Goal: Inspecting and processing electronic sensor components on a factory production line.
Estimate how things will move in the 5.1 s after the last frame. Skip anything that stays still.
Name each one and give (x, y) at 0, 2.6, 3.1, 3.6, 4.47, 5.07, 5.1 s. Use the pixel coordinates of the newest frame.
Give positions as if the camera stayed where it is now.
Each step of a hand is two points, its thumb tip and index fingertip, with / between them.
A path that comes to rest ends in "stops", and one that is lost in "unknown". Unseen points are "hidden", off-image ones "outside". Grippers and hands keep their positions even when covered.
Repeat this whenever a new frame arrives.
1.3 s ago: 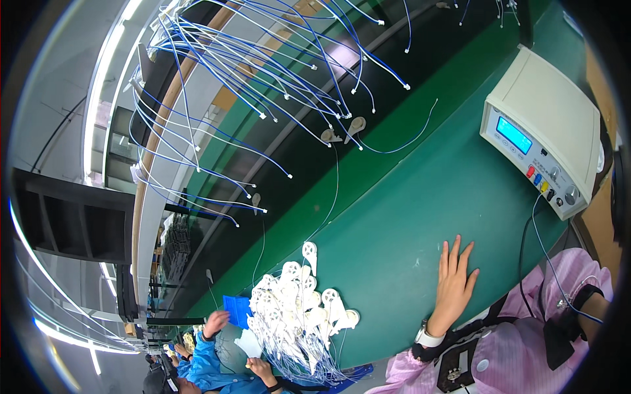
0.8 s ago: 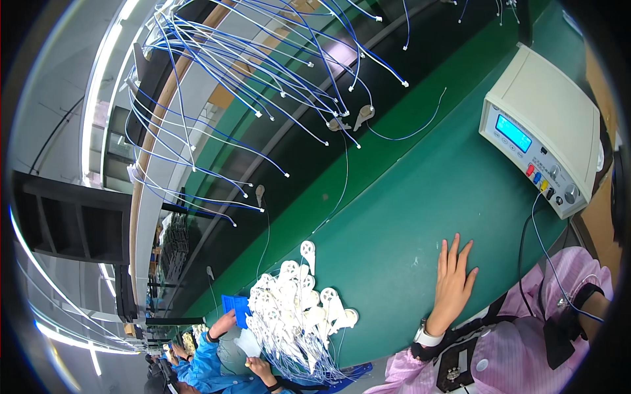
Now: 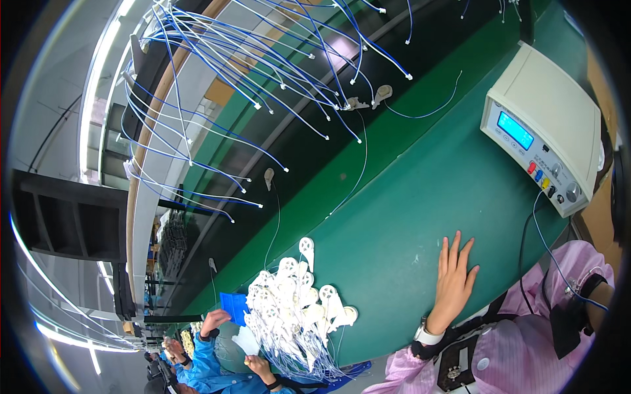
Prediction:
white sensor with blue-white wire: (355, 103) (355, 103) (355, 103) (426, 37) (420, 93) (377, 221) (377, 222)
white sensor with blue-white wire: (269, 177) (269, 177) (269, 177) (269, 177) (344, 89) (329, 219) (329, 224)
thin test lead with connector: (548, 251) (555, 246) (527, 235) (539, 227) (543, 230) (549, 236) (550, 237)

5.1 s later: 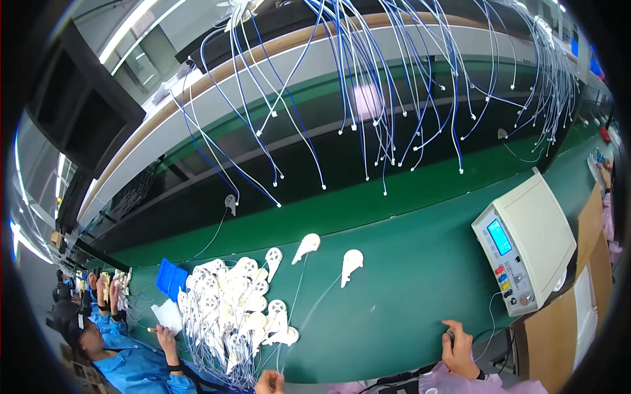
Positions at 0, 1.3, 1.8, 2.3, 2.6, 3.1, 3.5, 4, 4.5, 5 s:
white sensor with blue-white wire: (351, 264) hidden hidden hidden (336, 297) stops
white sensor with blue-white wire: (308, 246) hidden hidden hidden (298, 267) stops
white sensor with blue-white wire: (231, 203) hidden (410, 179) (377, 234) (354, 266) (363, 267) (359, 267) (362, 266) (356, 265) (344, 261)
thin test lead with connector: (492, 330) (481, 316) (485, 322) (479, 327) (475, 330) (472, 323) (472, 320) (477, 315) stops
left hand: (280, 377)/(276, 375) (287, 157)/(283, 160) (310, 179)/(304, 189) (375, 314)/(374, 320) (388, 313)/(390, 309) (395, 326)/(397, 316) (382, 323)/(388, 321) (398, 327)/(398, 324) (398, 329)/(397, 328) (349, 265)/(357, 267)
right hand: (447, 335)/(446, 323) (436, 331)/(440, 315) (439, 335)/(446, 319) (428, 346)/(430, 331) (394, 363)/(383, 355) (392, 329)/(380, 323) (408, 329)/(409, 322) (411, 326)/(407, 315) (409, 333)/(406, 324) (423, 350)/(421, 340)

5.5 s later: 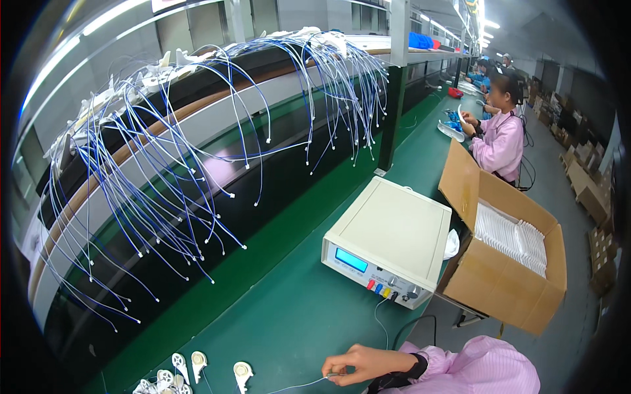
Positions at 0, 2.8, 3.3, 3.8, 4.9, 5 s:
white sensor with blue-white wire: (243, 373) (243, 373) (243, 373) hidden (247, 371) (260, 367)
white sensor with blue-white wire: hidden hidden (286, 375) (213, 271) (219, 250) (219, 250)
thin test lead with connector: (384, 330) (381, 328) (379, 330) (379, 324) (370, 341) (368, 341)
right hand: (334, 381)/(327, 376) (339, 385)/(336, 381) (339, 382)/(333, 377) (351, 348)/(337, 343) (323, 391)/(300, 383) (308, 391)/(284, 386)

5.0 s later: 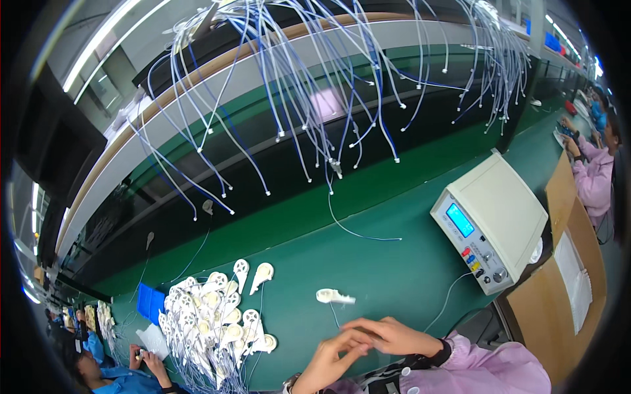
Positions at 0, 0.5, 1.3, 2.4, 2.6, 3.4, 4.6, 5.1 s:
white sensor with blue-white wire: (332, 296) (338, 305) (345, 321) (346, 318) (344, 317) (344, 319) (345, 291) (327, 279)
thin test lead with connector: (442, 307) (442, 313) (447, 315) (455, 297) (448, 302) (450, 308) (455, 306) (457, 304)
left hand: (360, 344)/(368, 342) (342, 366)/(366, 347) (314, 298)/(326, 313) (370, 335)/(370, 335) (365, 333)/(365, 334) (362, 344)/(362, 344) (345, 304)/(345, 311) unknown
right hand: (361, 337)/(343, 324) (366, 320)/(353, 313) (356, 340)/(350, 343) (383, 339)/(376, 332) (375, 336)/(368, 327) (373, 350)/(373, 343) (390, 372)/(389, 364) (381, 382)/(381, 374)

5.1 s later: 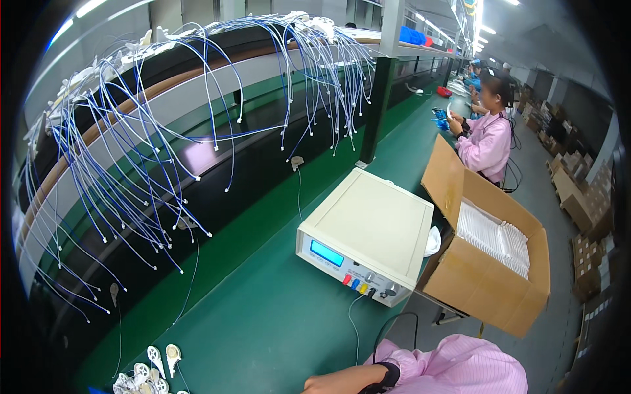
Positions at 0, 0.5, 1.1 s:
white sensor with blue-white wire: (225, 346) (194, 339) (169, 254)
right hand: outside outside (313, 374)/(302, 375)

